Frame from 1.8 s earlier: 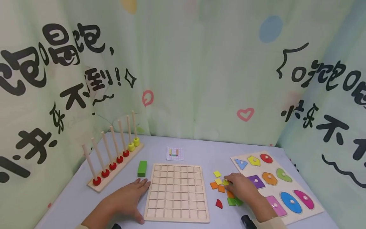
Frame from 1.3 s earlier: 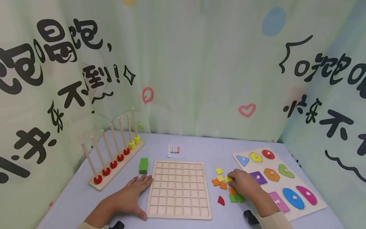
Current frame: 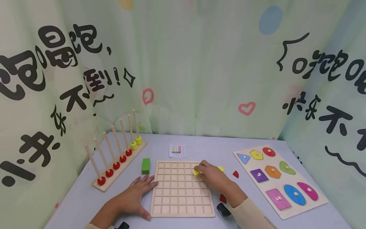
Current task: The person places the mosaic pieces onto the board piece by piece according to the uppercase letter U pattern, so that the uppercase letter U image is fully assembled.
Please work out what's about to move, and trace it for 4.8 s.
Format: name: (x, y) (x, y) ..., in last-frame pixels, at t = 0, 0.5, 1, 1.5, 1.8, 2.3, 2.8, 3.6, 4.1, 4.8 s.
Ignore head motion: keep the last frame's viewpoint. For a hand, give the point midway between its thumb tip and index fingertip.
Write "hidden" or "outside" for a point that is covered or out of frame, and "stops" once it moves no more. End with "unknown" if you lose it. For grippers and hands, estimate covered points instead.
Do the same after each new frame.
yellow square tile: (196, 172) (182, 172) (173, 172) (170, 171) stops
right hand: (200, 171) (186, 169) (178, 170) (174, 168) (172, 169) (172, 169) (173, 169) (204, 164) (219, 167) (223, 169)

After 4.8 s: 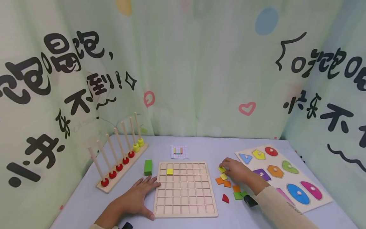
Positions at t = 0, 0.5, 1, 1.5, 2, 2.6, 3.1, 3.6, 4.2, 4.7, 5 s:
yellow square tile: (222, 169) (220, 168) (216, 166) (208, 169) (196, 172) (186, 174) (181, 176) (177, 177) (171, 179) stops
right hand: (225, 169) (223, 167) (218, 165) (211, 168) (199, 171) (190, 173) (185, 175) (180, 176) (175, 177) stops

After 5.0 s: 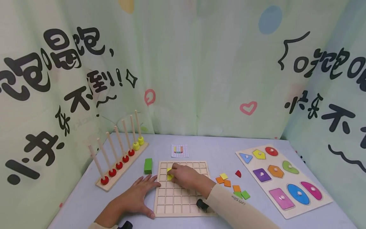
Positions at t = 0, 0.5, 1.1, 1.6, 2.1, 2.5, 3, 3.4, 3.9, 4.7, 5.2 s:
yellow square tile: (224, 176) (224, 176) (224, 176) (224, 176) hidden hidden hidden (223, 175) (221, 174) (217, 172) (210, 173)
right hand: (174, 176) (174, 176) (175, 176) (187, 175) (203, 173) (211, 172) (218, 174) (223, 176) (224, 174) (220, 172) (214, 173)

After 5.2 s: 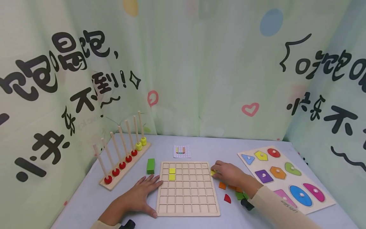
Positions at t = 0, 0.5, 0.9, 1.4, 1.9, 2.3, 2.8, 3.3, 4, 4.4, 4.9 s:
yellow square tile: (212, 173) (204, 174) (198, 176) (193, 175) (185, 178) (180, 179) (176, 182) (173, 184) stops
right hand: (215, 173) (207, 174) (202, 176) (196, 175) (190, 177) (185, 178) (180, 181) (177, 182) (175, 183) (180, 180) (201, 171)

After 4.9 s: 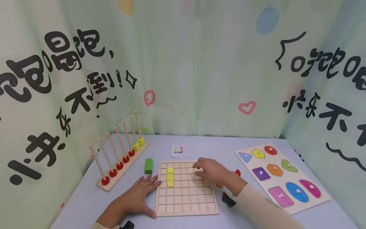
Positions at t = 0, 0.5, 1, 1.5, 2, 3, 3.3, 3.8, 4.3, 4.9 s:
red quarter-circle tile: (225, 196) (225, 196) (225, 196) (225, 198) (222, 198) (223, 195) (219, 191) (209, 191) (200, 192) (189, 190)
right hand: (198, 170) (219, 174) (227, 185) (228, 194) (226, 198) (225, 195) (220, 191) (211, 191) (203, 191) (193, 190)

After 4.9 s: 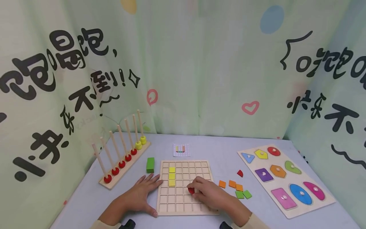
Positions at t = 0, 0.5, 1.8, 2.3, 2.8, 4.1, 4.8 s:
red quarter-circle tile: (191, 190) (181, 191) (172, 190) stops
right hand: (194, 190) (184, 192) (176, 190) (175, 189) (175, 189) (181, 189) (205, 190)

